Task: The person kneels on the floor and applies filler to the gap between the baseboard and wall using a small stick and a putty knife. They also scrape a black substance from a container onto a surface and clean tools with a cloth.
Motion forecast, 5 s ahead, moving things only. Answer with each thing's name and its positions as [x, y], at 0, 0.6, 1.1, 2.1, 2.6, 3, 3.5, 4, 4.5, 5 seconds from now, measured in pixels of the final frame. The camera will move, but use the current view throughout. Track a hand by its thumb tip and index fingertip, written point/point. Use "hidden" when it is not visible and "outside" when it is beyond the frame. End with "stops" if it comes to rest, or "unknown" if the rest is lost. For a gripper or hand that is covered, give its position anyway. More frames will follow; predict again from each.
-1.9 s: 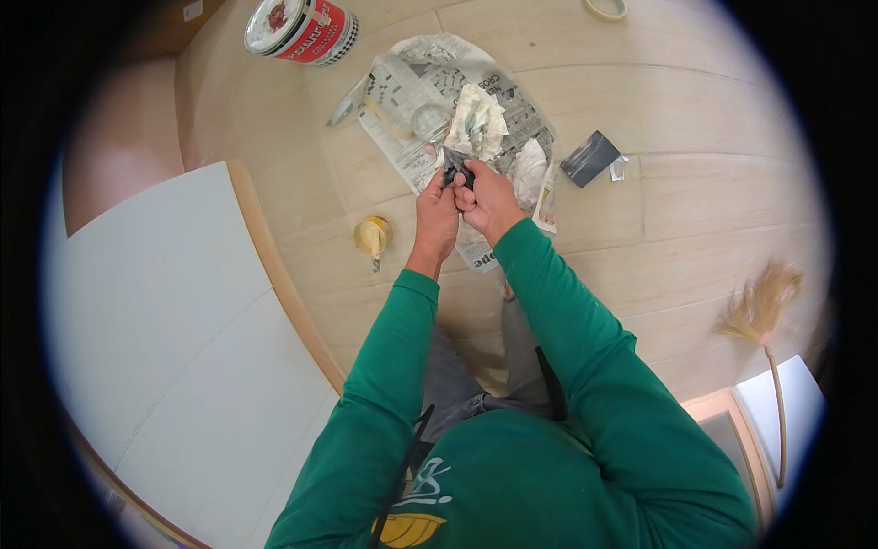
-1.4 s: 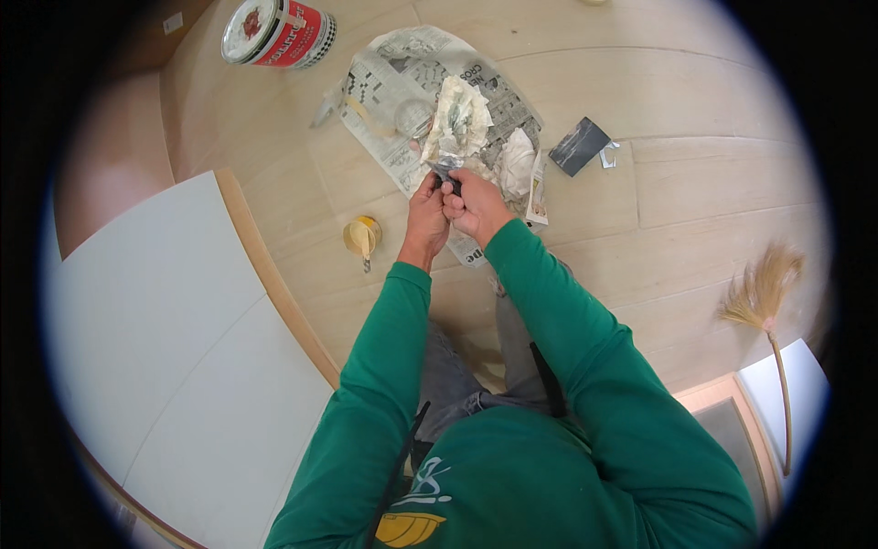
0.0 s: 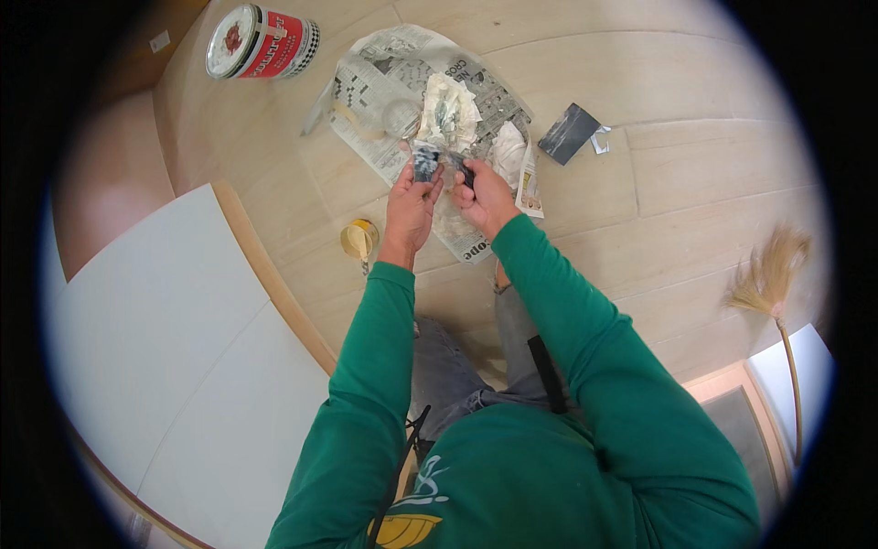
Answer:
narrow dark putty scraper: [424, 163] [427, 172] [428, 186] [419, 163] [415, 170] [405, 167] [397, 171] [438, 162] [444, 150] hidden
wide dark putty scraper: [460, 167] [446, 174] [445, 165] [422, 186] [430, 162] [413, 183] [443, 168] [452, 169] [499, 145] [486, 185]
left hand: [431, 182]/[425, 153] [430, 187]/[437, 166] [423, 180]/[430, 177] [423, 178]/[428, 162] [419, 185]/[421, 163] [415, 185]/[415, 161] [406, 183]/[407, 167] [445, 174]/[447, 153] [436, 165]/[436, 150] [468, 206]/[466, 187]
right hand: [465, 164]/[461, 170] [449, 161]/[444, 166] [449, 154]/[444, 171] [432, 172]/[427, 180] [434, 158]/[429, 164] [428, 172]/[426, 178] [447, 162]/[443, 171] [464, 175]/[464, 168] [501, 146]/[494, 166] [489, 189]/[487, 207]

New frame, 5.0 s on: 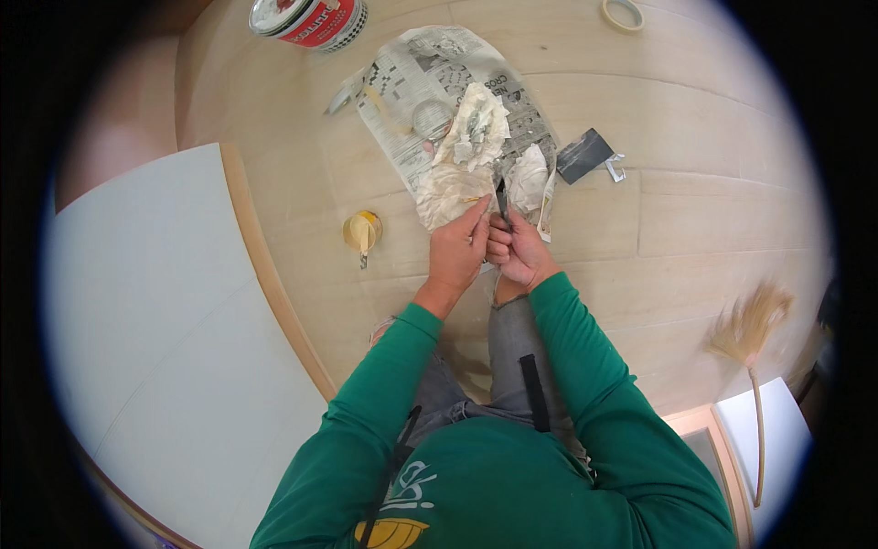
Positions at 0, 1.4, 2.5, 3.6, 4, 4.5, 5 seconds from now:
narrow dark putty scraper: hidden [453, 207] [438, 233] [501, 182] [551, 195] [532, 194] [530, 209]
wide dark putty scraper: [502, 200] [526, 193] hidden [547, 207] stops
left hand: [483, 218]/[484, 198] [449, 207]/[453, 210] [431, 232]/[430, 237] [489, 182]/[494, 185] [538, 191]/[535, 192] [525, 198]/[516, 199] [523, 213]/[515, 215]
right hand: [505, 205]/[501, 222] [543, 199]/[546, 199] [497, 150]/[500, 141] [555, 206]/[564, 201] [569, 198]/[572, 199] [559, 216]/[564, 213] [559, 207]/[561, 208]

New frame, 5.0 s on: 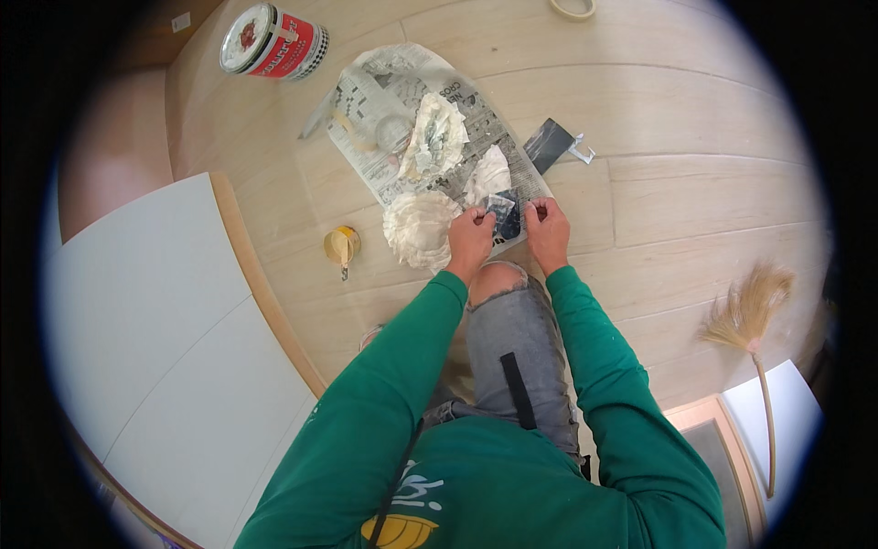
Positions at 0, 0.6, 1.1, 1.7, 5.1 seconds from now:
newspaper sheet: [409, 121] [407, 126] [379, 327] stops
left hand: [494, 213]/[488, 216] [413, 372]/[383, 356] [438, 416]/[408, 423] [421, 413]/[402, 410] [372, 427]/[371, 426]
right hand: [528, 203]/[531, 204] [547, 205]/[541, 214] [557, 285]/[565, 271] [501, 386]/[519, 355] unknown

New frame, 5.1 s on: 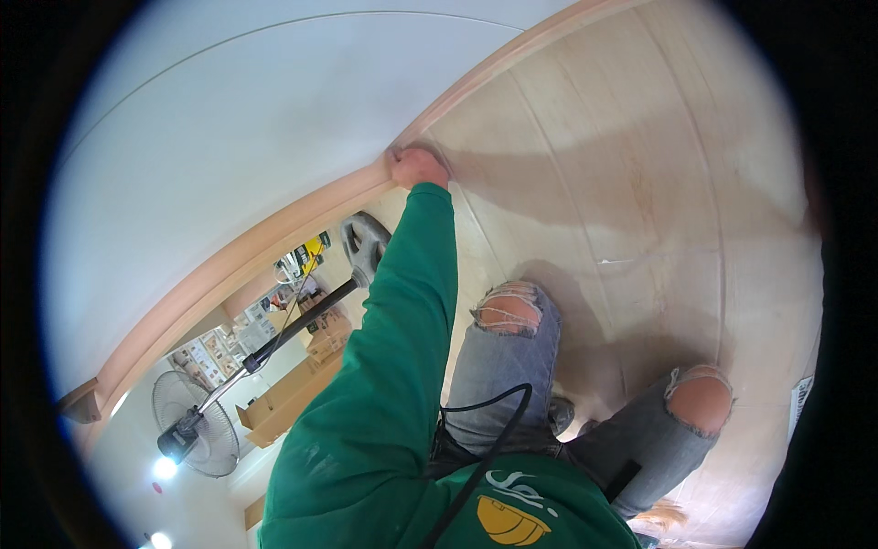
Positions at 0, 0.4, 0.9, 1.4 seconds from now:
left hand: [394, 152]/[390, 147] [374, 167]/[371, 162] [368, 169]/[372, 164] [369, 160]/[374, 164]

